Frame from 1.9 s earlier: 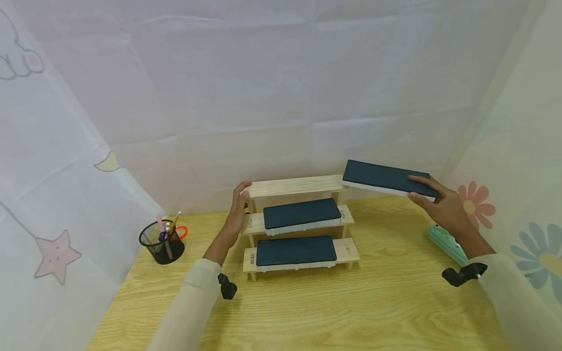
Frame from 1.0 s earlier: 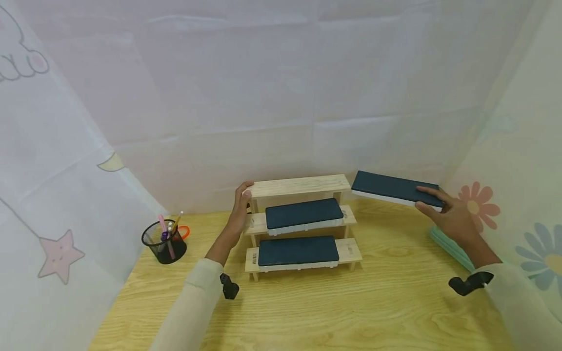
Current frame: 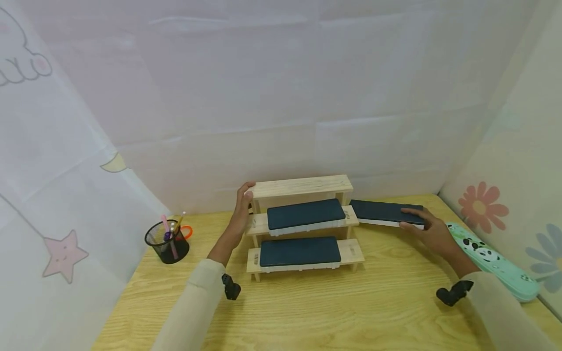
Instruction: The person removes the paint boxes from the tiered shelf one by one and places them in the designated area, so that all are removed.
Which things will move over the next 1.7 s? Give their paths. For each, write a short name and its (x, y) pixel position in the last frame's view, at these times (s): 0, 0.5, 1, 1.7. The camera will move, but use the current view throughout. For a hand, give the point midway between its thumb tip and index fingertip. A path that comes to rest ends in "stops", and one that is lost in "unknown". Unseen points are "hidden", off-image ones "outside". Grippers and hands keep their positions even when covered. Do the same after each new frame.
left hand: (244, 189) (244, 189) (244, 189) (244, 215)
right hand: (396, 219) (394, 225) (392, 227) (379, 209)

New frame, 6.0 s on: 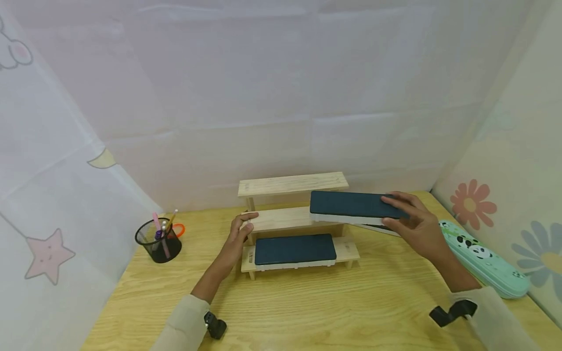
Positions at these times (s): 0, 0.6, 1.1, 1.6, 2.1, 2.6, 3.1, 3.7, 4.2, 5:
dark blue and white paint box: (358, 208) (367, 207) (373, 209) (381, 210) (392, 212) (401, 220) (398, 229) (388, 237) (381, 239) (381, 239)
right hand: (378, 212) (390, 212) (397, 214) (404, 217) (417, 220) (426, 228) (423, 236) (408, 243) (396, 245) (394, 242)

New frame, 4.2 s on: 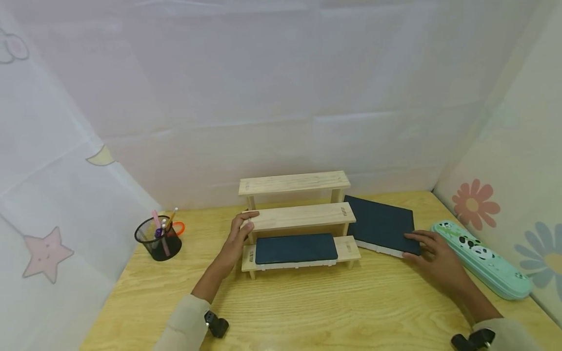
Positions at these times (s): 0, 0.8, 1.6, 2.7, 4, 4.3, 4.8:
dark blue and white paint box: (297, 251) (297, 251) (297, 251) (315, 247) (365, 237) (374, 238) (387, 240)
left hand: (246, 220) (238, 244) (247, 251) stops
right hand: (398, 245) (396, 242) (319, 252) (337, 246) (386, 243) (399, 246) (412, 250)

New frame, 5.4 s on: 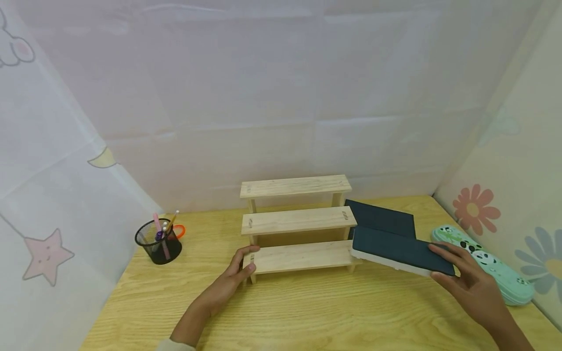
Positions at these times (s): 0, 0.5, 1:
dark blue and white paint box: (402, 252) (414, 262) (413, 270)
right hand: (428, 263) (440, 271) (438, 278)

